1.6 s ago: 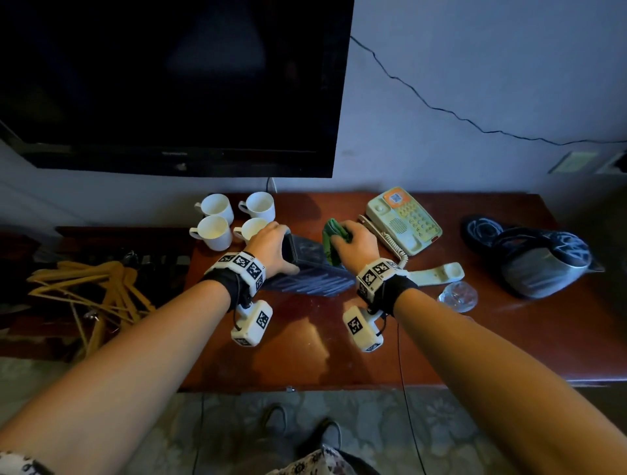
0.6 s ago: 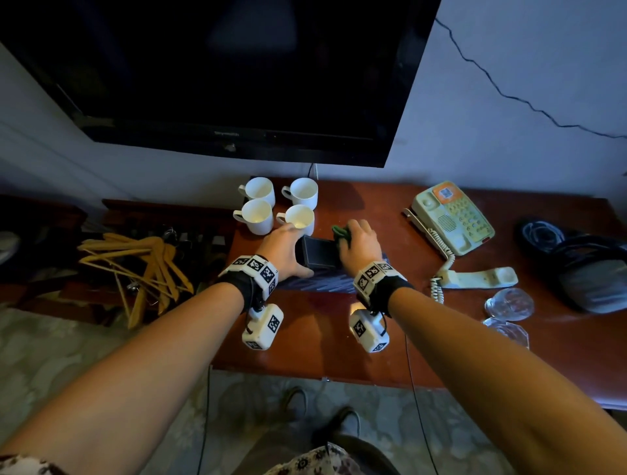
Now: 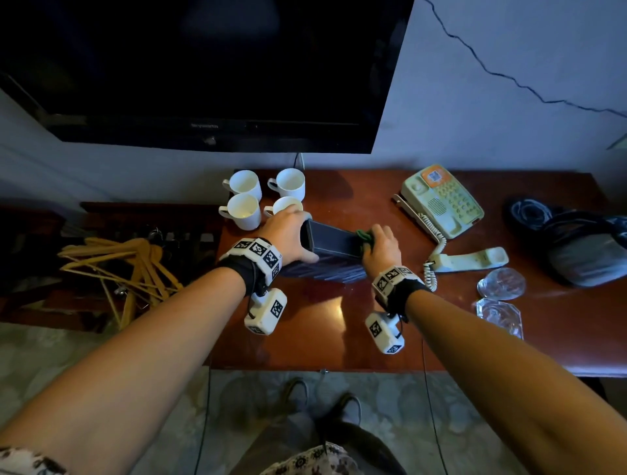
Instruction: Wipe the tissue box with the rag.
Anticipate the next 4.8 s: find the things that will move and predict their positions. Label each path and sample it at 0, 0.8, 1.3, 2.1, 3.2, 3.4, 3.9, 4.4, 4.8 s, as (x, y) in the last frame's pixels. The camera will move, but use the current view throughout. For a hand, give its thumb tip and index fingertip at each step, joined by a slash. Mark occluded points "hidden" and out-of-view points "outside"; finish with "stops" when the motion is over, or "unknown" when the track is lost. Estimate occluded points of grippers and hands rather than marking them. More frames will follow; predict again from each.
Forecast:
dark leather tissue box: (328, 253) (335, 255) (330, 254) (347, 249) (354, 249) (353, 251) (340, 249) (333, 254) (316, 258)
green rag: (364, 237) (333, 225) (374, 245) (394, 251) (395, 256) (395, 239) (364, 235) hidden hidden
left hand: (320, 261)/(308, 223) (329, 253)/(320, 228) (312, 260)/(301, 224) (326, 255)/(319, 217) (332, 257)/(324, 219) (333, 258)/(324, 220) (327, 260)/(315, 224) (307, 270)/(291, 227) (283, 277)/(269, 237)
right hand: (368, 247)/(368, 240) (337, 232)/(337, 227) (378, 255)/(377, 246) (398, 261)/(397, 254) (400, 268)/(400, 256) (395, 247)/(396, 243) (365, 245)/(365, 239) (384, 259)/(374, 231) (373, 276)/(359, 246)

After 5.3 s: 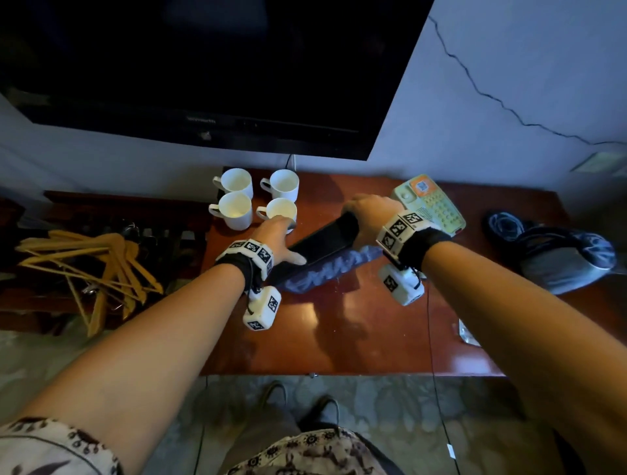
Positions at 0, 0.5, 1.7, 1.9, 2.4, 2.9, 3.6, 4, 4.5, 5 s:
dark leather tissue box: (324, 256) (321, 254) (338, 241) (346, 241) (338, 242) (327, 245) (327, 239) (321, 246) (301, 253) (316, 246)
green rag: hidden (335, 218) (361, 211) (371, 209) (374, 217) (331, 203) (352, 189) (312, 211) (310, 210) (352, 210)
left hand: (305, 261)/(293, 224) (329, 256)/(324, 214) (343, 248)/(328, 216) (347, 250)/(334, 216) (337, 248)/(323, 216) (332, 243)/(317, 215) (329, 245)/(313, 216) (303, 221)/(309, 208) (306, 254)/(291, 221) (319, 255)/(299, 222)
right hand: (355, 249)/(345, 223) (329, 237)/(325, 215) (368, 223)/(365, 216) (378, 221)/(377, 211) (379, 227)/(377, 223) (334, 210)/(331, 201) (357, 198)/(355, 188) (317, 226)/(314, 218) (316, 218)/(314, 212) (357, 216)/(356, 211)

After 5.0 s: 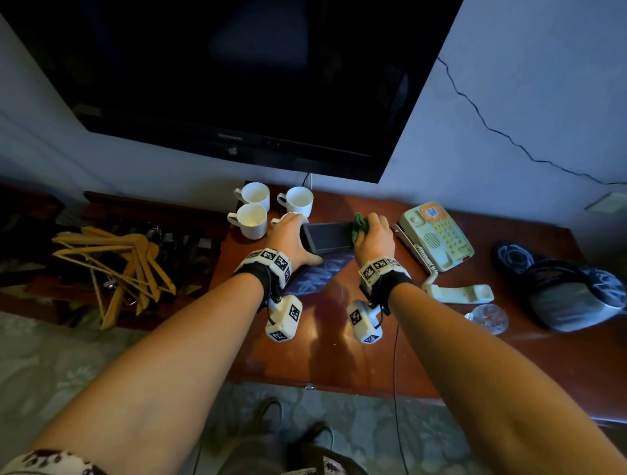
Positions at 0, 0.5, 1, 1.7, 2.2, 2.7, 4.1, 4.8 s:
dark leather tissue box: (322, 256) (324, 252) (329, 250) (307, 255) (322, 247) (330, 247) (315, 259) (325, 261)
green rag: (359, 226) (358, 214) (389, 245) (354, 234) (359, 220) (364, 227) (356, 246) (334, 228)
left hand: (324, 264)/(309, 233) (326, 259)/(309, 228) (322, 251)/(311, 222) (297, 260)/(287, 227) (316, 246)/(305, 220) (327, 247)/(316, 217) (325, 262)/(321, 231) (325, 261)/(312, 228)
right hand: (363, 232)/(363, 228) (363, 220)/(361, 217) (389, 249)/(388, 243) (352, 238)/(351, 223) (360, 225)/(361, 221) (368, 236)/(368, 230) (351, 251)/(357, 238) (332, 228)/(333, 221)

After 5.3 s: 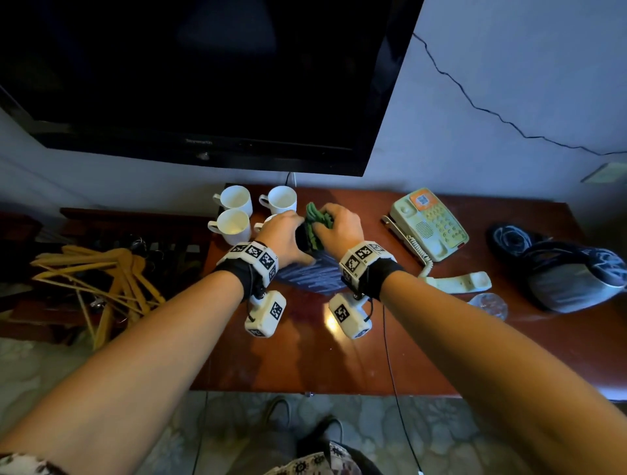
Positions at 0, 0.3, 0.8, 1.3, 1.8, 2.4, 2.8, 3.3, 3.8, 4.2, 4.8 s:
green rag: (316, 223) (331, 243) (323, 231) (318, 243) (349, 252) (332, 240) (344, 238) (337, 254) (357, 245) (288, 239) (369, 263)
left hand: (318, 266)/(304, 237) (312, 266)/(298, 237) (317, 258)/(309, 228) (310, 260)/(296, 230) (298, 267)/(288, 235) (293, 269)/(284, 237) (293, 270)/(285, 240) (282, 274)/(273, 242) (276, 279)/(269, 245) (284, 273)/(276, 243) (290, 271)/(282, 240)
right hand: (317, 225)/(318, 224) (332, 249)/(335, 245) (318, 231)/(322, 225) (312, 245)/(314, 242) (350, 261)/(348, 256) (332, 246)/(330, 238) (345, 242)/(345, 239) (343, 267)/(338, 258) (358, 254)/(357, 248) (287, 239)/(290, 236) (371, 272)/(373, 266)

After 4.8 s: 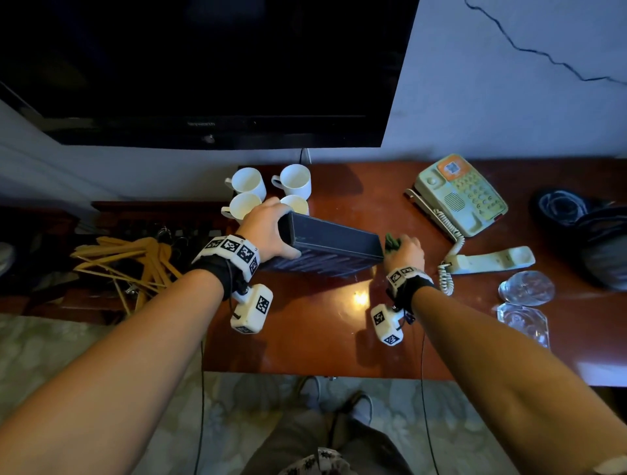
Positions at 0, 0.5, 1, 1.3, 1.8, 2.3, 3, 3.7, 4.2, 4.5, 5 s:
dark leather tissue box: (325, 247) (327, 249) (333, 246) (330, 247) (315, 255) (319, 254) (314, 248) (315, 258) (320, 270) (330, 277) (346, 284)
green rag: (391, 243) (325, 222) (393, 250) (385, 247) (382, 272) (374, 250) (365, 196) (389, 266) (367, 285) (367, 285) (363, 247)
left hand: (301, 257)/(292, 224) (311, 254)/(304, 222) (311, 251)/(303, 220) (301, 260)/(291, 224) (272, 277)/(265, 241) (286, 280)/(278, 244) (308, 257)/(302, 218) (301, 220)/(284, 198) (305, 272)/(289, 213) (307, 309)/(294, 223) (324, 320)/(322, 223)
right hand: (393, 252)/(395, 245) (327, 234)/(325, 225) (390, 262)/(398, 250) (388, 260)/(385, 228) (375, 269)/(367, 239) (357, 251)/(353, 215) (357, 194)/(366, 190) (394, 255)/(399, 260) (378, 284)/(378, 293) (375, 283)/(376, 284) (362, 243)/(365, 233)

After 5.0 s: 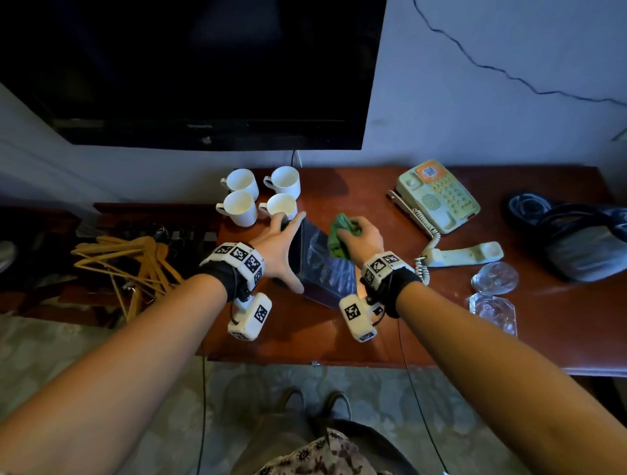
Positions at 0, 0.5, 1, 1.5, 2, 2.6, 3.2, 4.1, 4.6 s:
dark leather tissue box: (323, 264) (324, 268) (334, 264) (310, 264) (293, 258) (278, 259) (291, 250) (299, 245) (307, 248)
green rag: (341, 234) (331, 233) (348, 225) (334, 245) (287, 233) (293, 258) (315, 255) (327, 243) (331, 221)
left hand: (303, 296)/(304, 211) (315, 287)/(312, 210) (324, 286)/(325, 207) (295, 290)/(287, 217) (288, 276)/(282, 225) (261, 287)/(246, 220) (278, 274)/(271, 211) (290, 268)/(287, 200) (287, 267)/(290, 195)
right hand: (340, 230)/(343, 222) (331, 232)/(331, 229) (349, 223)/(346, 217) (335, 247)/(331, 243) (290, 237)/(290, 232) (299, 270)/(298, 252) (319, 266)/(316, 260) (329, 253)/(327, 249) (328, 224)/(330, 214)

